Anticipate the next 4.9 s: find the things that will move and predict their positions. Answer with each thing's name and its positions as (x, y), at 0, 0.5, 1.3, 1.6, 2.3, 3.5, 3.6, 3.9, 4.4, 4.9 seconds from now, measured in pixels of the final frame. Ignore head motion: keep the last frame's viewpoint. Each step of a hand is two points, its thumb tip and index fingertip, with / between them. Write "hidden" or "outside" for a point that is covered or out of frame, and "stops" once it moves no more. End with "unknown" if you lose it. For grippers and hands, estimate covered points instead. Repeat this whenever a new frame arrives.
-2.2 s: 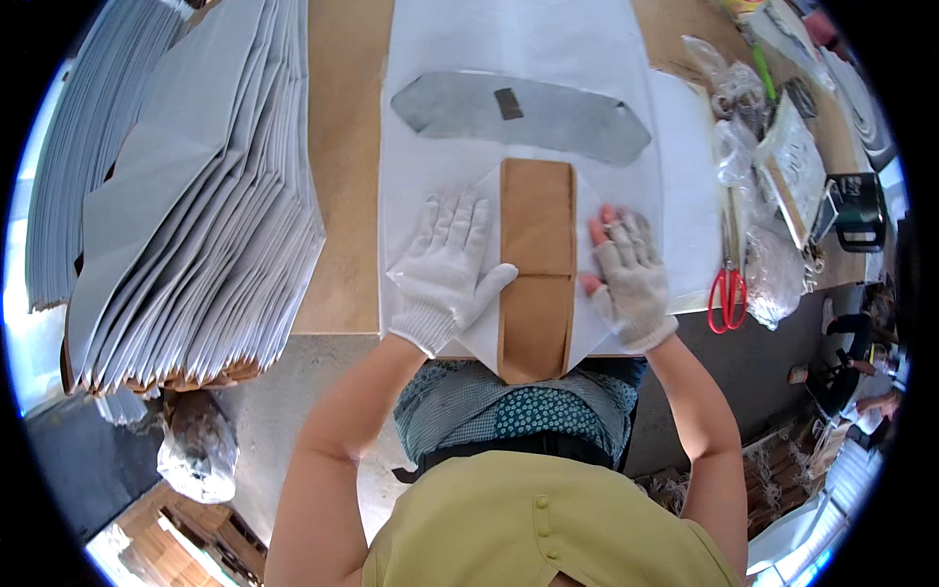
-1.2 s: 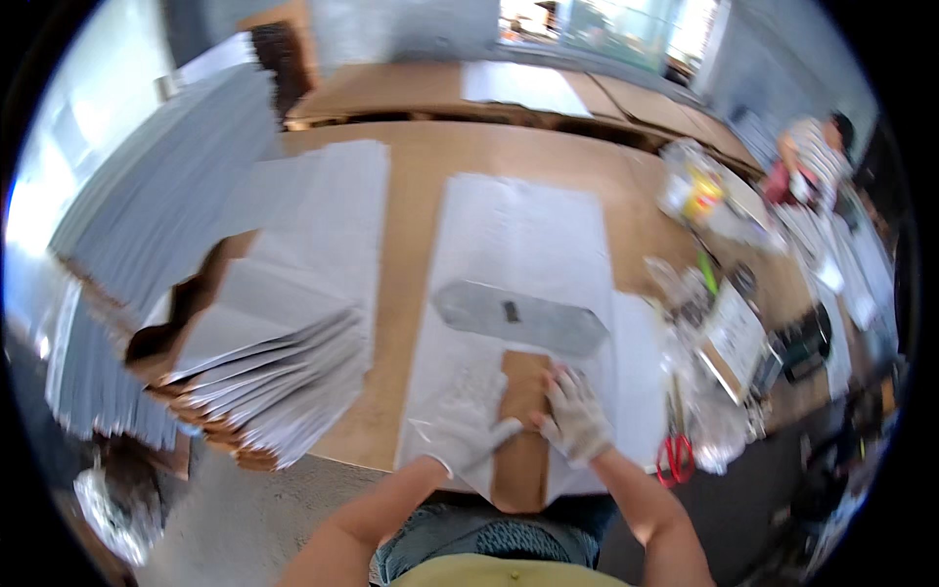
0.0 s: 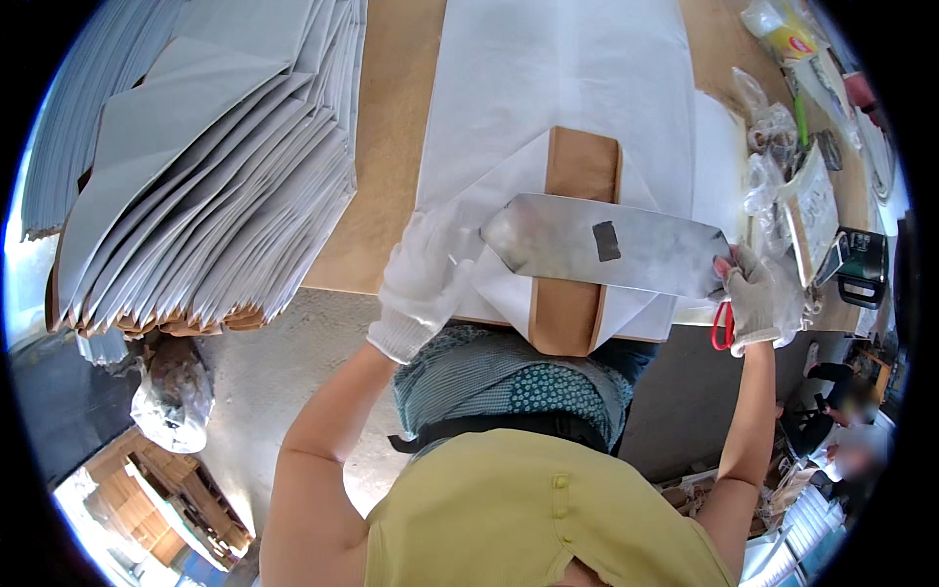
flat metal template with pointed ends: (609, 245) (558, 239) (560, 236) (567, 208) (557, 233) (547, 237) (544, 233) (629, 130) (607, 118) (607, 118)
white paper bag with brown lining: (558, 125) (557, 150) (568, 166) (562, 172) (563, 166) (560, 104) (552, 94) (397, 90) (223, 67) (225, 57)
white paper bag with brown lining: hidden hidden hidden hidden hidden hidden hidden (639, 51) (639, 51) (565, 135)
left hand: (465, 264)/(460, 212) (443, 261)/(445, 241) (498, 280)/(500, 271) (504, 233)/(505, 190) (527, 244)/(548, 232) (398, 214)/(426, 214) (401, 204)/(430, 205) (172, 18)/(189, 23) (92, 219)/(98, 214) (425, 225)/(412, 181)
right hand: (719, 256)/(721, 240) (667, 258)/(679, 241) (645, 299)/(650, 267) (635, 273)/(641, 222) (632, 268)/(632, 226) (638, 271)/(652, 229) (634, 266)/(649, 223) (727, 186)/(716, 176) (687, 224)/(697, 189) (677, 335)/(677, 309)

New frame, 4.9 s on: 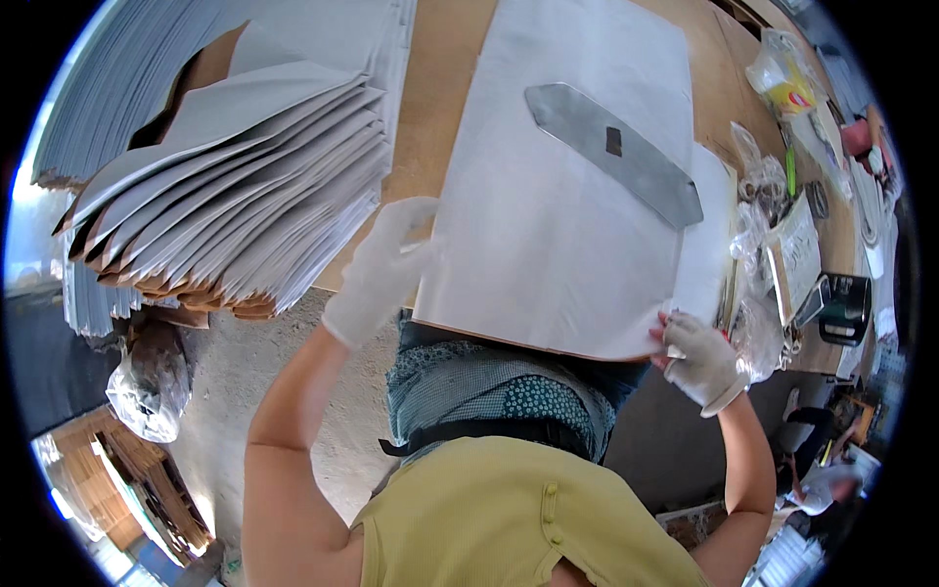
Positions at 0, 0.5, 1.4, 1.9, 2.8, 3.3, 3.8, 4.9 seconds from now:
white paper bag with brown lining: (569, 176) (560, 209) (564, 212) (565, 212) (561, 218) (551, 214) (563, 159) (573, 202)
left hand: (441, 242)/(433, 202) (421, 255)/(428, 226) (444, 270)/(455, 255) (452, 216)/(439, 235) (532, 248)/(517, 193) (528, 231)/(519, 192) (553, 186)/(563, 158) (503, 364)/(494, 347)
right hand: (659, 363)/(660, 339) (635, 386)/(637, 359) (658, 333)/(643, 317) (676, 251)/(673, 242) (677, 250)/(675, 255) (601, 233)/(617, 198) (687, 227)/(704, 206) (667, 257)/(659, 245)

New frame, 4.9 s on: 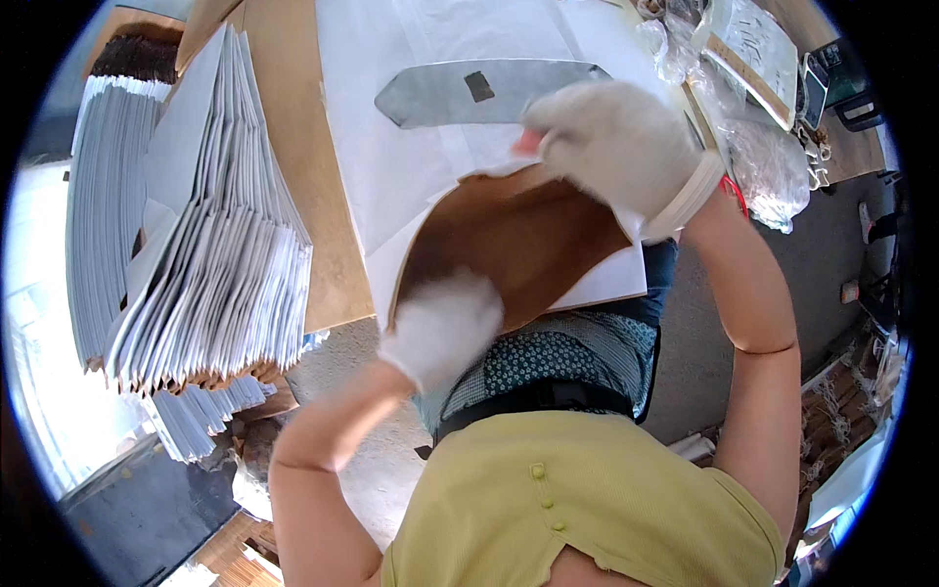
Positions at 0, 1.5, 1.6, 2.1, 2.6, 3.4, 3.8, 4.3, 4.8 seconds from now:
flat metal template with pointed ends: (487, 92) (487, 92) (487, 92) (487, 92) (487, 92) (487, 92) (488, 84) (517, 220) (492, 221)
white paper bag with brown lining: (477, 139) (472, 160) (463, 153) (448, 157) (446, 160) (468, 120) (497, 108) (450, 145) (450, 145)
left hand: (482, 327)/(472, 314) (470, 125)/(471, 111) (407, 149)/(416, 120) (324, 194)/(373, 179) (405, 206)/(396, 173) (474, 170)/(439, 122) (446, 245)/(416, 197) (417, 275)/(404, 236) (407, 285)/(399, 268)
right hand: (536, 136)/(530, 130) (554, 222)/(555, 160) (548, 217)/(549, 153) (462, 236)/(436, 201) (480, 197)/(440, 175) (490, 255)/(472, 233) (558, 104)/(588, 66) (645, 172)/(634, 150) (604, 181)/(603, 148)

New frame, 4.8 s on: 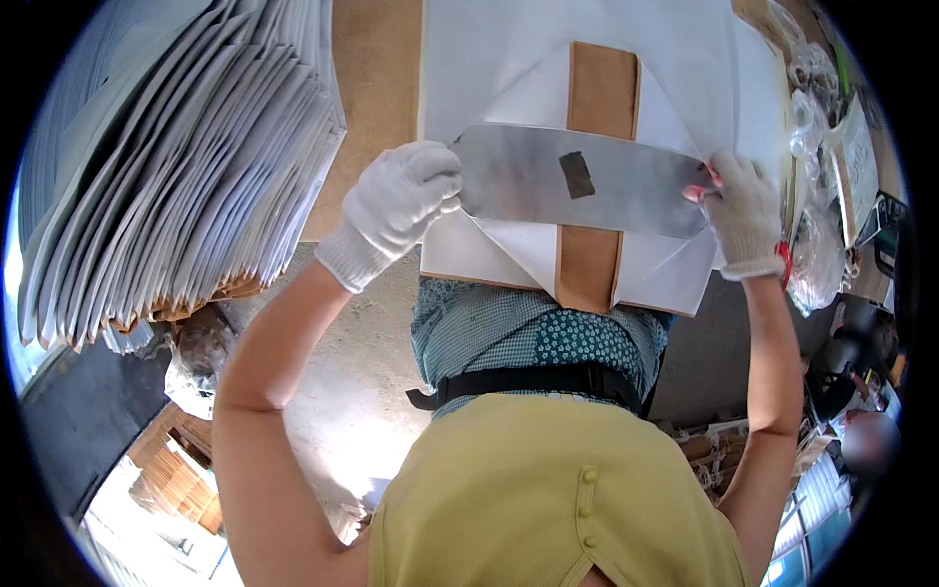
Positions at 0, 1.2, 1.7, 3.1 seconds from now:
flat metal template with pointed ends: (582, 179) (628, 156) (577, 180) (641, 71)
white paper bag with brown lining: (575, 103) (591, 108) (590, 103) (567, 75)
left hand: (454, 212)/(456, 190) (550, 144)/(542, 99) (556, 202)/(576, 182) (414, 27)/(412, 4)
right hand: (696, 192)/(710, 164) (670, 196)/(680, 109) (664, 203)/(667, 159) (740, 135)/(743, 117)

